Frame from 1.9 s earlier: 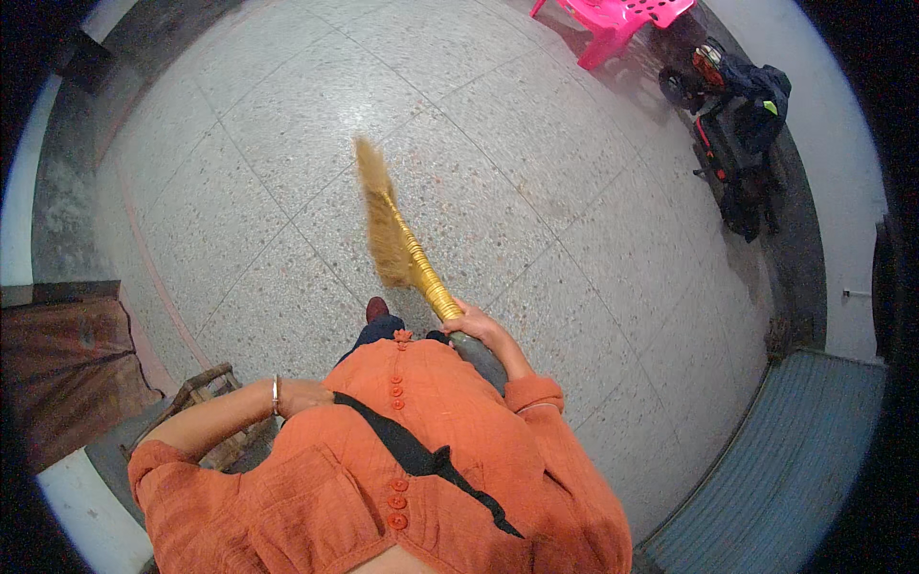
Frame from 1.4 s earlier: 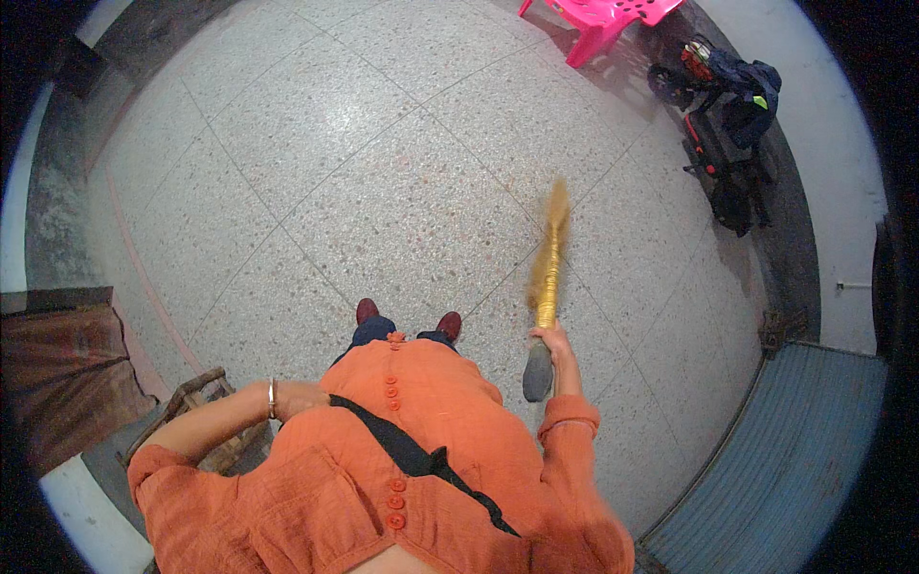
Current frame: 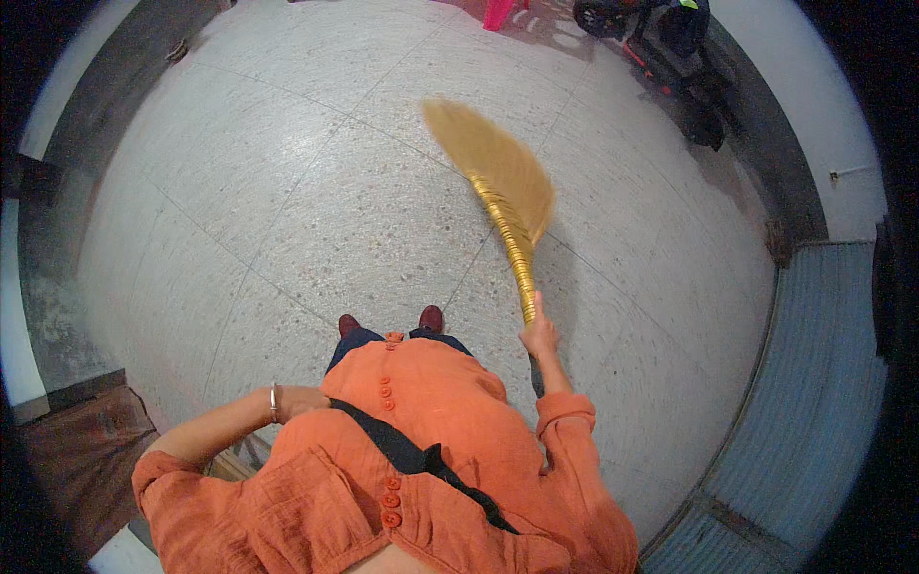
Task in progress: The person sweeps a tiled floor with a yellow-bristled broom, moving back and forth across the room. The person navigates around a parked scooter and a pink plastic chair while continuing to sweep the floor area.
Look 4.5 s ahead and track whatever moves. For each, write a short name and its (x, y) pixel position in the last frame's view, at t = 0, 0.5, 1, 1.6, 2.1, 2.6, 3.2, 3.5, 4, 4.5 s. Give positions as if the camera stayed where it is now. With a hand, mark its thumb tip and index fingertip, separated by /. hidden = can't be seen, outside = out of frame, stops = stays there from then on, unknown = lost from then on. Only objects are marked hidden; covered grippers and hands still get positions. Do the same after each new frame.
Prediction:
yellow straw broom with gray handle: (507, 227) (558, 255) (421, 188) (549, 149) (492, 123) (435, 100) (540, 120) (448, 127) (421, 113) (529, 120)
left hand: (319, 433)/(312, 421) (317, 420)/(318, 413) (293, 341)/(294, 332) (324, 280)/(322, 281) (384, 239)/(383, 251) (378, 248)/(366, 252) (376, 247)/(368, 254) (365, 278)/(356, 281) (362, 264)/(353, 266) (366, 279)/(362, 281)
right hand: (527, 333)/(542, 293) (529, 287)/(539, 280) (442, 242)/(444, 219) (531, 173)/(537, 172) (476, 152)/(482, 151) (465, 134)/(461, 127) (527, 145)/(531, 146) (455, 163)/(456, 154) (457, 147)/(451, 138) (522, 148)/(526, 149)

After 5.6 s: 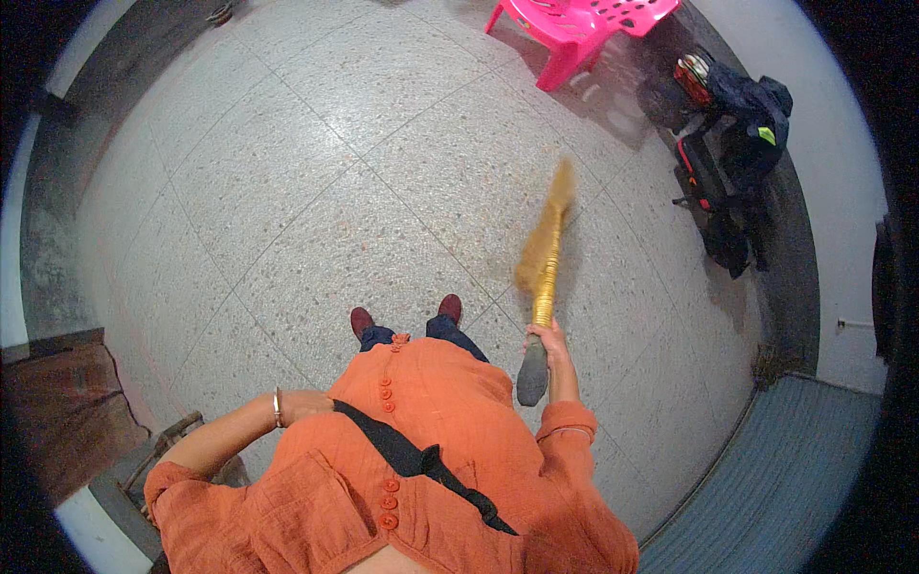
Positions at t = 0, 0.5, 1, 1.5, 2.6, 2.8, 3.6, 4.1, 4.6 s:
yellow straw broom with gray handle: (546, 281) (589, 293) (503, 228) (567, 195) (580, 121) (563, 114) (543, 71) (444, 86) (491, 67)
left hand: (326, 432)/(318, 420) (359, 430)/(352, 423) (383, 432)/(377, 425) (370, 373)/(366, 367) (409, 225)/(404, 234) (441, 197)/(440, 210) (476, 187)/(480, 207) (488, 192)/(493, 202) (476, 229)/(476, 242)
right hand: (529, 326)/(537, 317) (562, 303)/(562, 307) (522, 281)/(518, 262) (554, 229)/(559, 222) (566, 147)/(572, 146) (557, 140)/(560, 139) (549, 95)/(550, 95) (476, 106)/(467, 102) (514, 89)/(510, 88)

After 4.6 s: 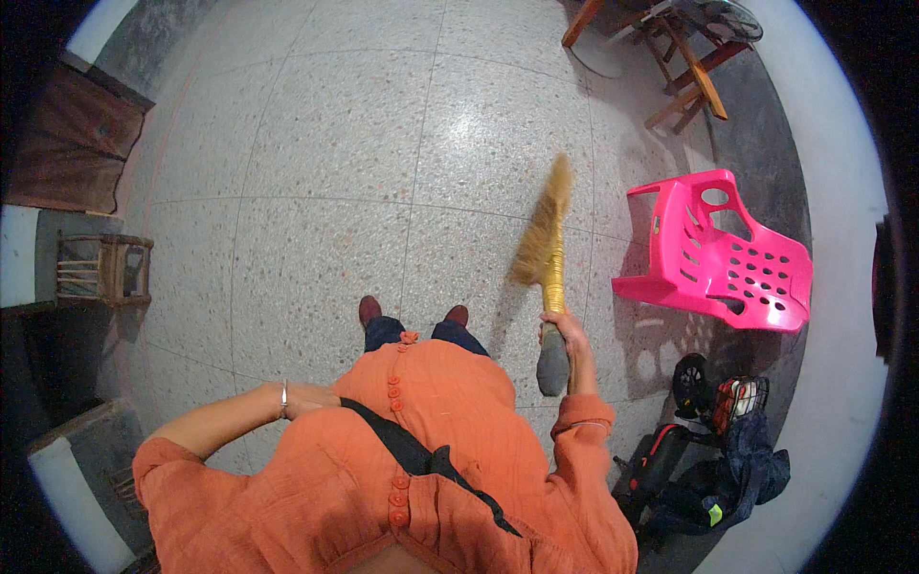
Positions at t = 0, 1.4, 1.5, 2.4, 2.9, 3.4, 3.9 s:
yellow straw broom with gray handle: (551, 273) (504, 268) (496, 266) (505, 265) (475, 261) (499, 249) (571, 251)
left hand: (333, 428)/(340, 423) (324, 432)/(347, 431) (323, 432)/(347, 431) (331, 440)/(354, 432) (345, 437)/(363, 436) (365, 440)/(359, 433) (344, 410)/(338, 399)
right hand: (542, 315)/(546, 306) (485, 278)/(483, 282) (474, 278)/(473, 282) (496, 302)/(505, 292) (458, 283)/(461, 282) (500, 291)/(504, 276) (551, 269)/(557, 264)

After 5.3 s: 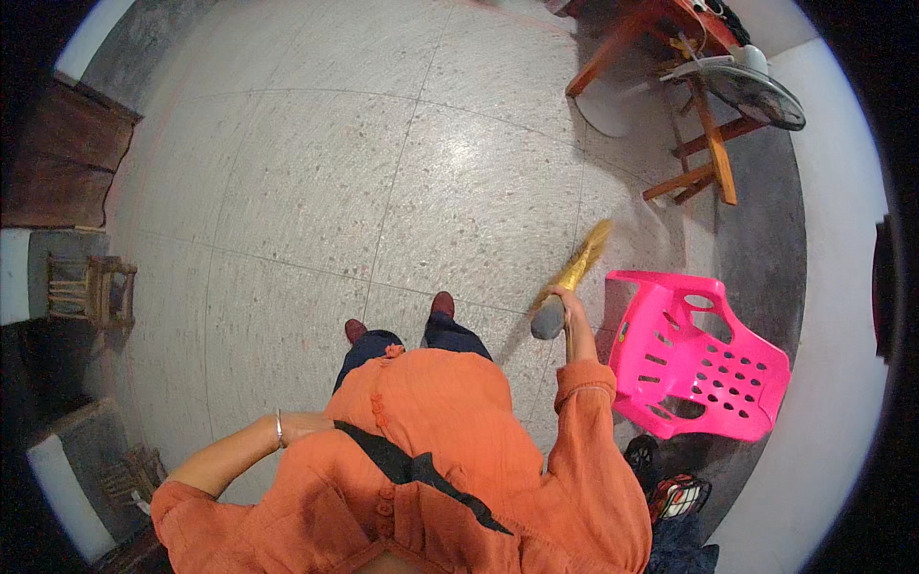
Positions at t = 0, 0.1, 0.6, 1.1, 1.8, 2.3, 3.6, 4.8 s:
yellow straw broom with gray handle: (570, 277) (563, 267) (402, 229) (494, 238) (358, 244) (520, 235) (510, 140) (401, 181)
left hand: (333, 449)/(329, 447) (335, 451)/(332, 450) (327, 452)/(329, 452) (330, 454)/(337, 454) (342, 463)/(351, 458) (370, 430)/(382, 433) (342, 335)/(338, 334) (505, 322)/(501, 326)
right hand: (546, 287)/(546, 290) (535, 279)/(536, 281) (411, 262)/(412, 252) (483, 266)/(486, 265) (373, 267)/(375, 260) (518, 273)/(520, 266) (499, 161)/(502, 162) (447, 166)/(431, 168)

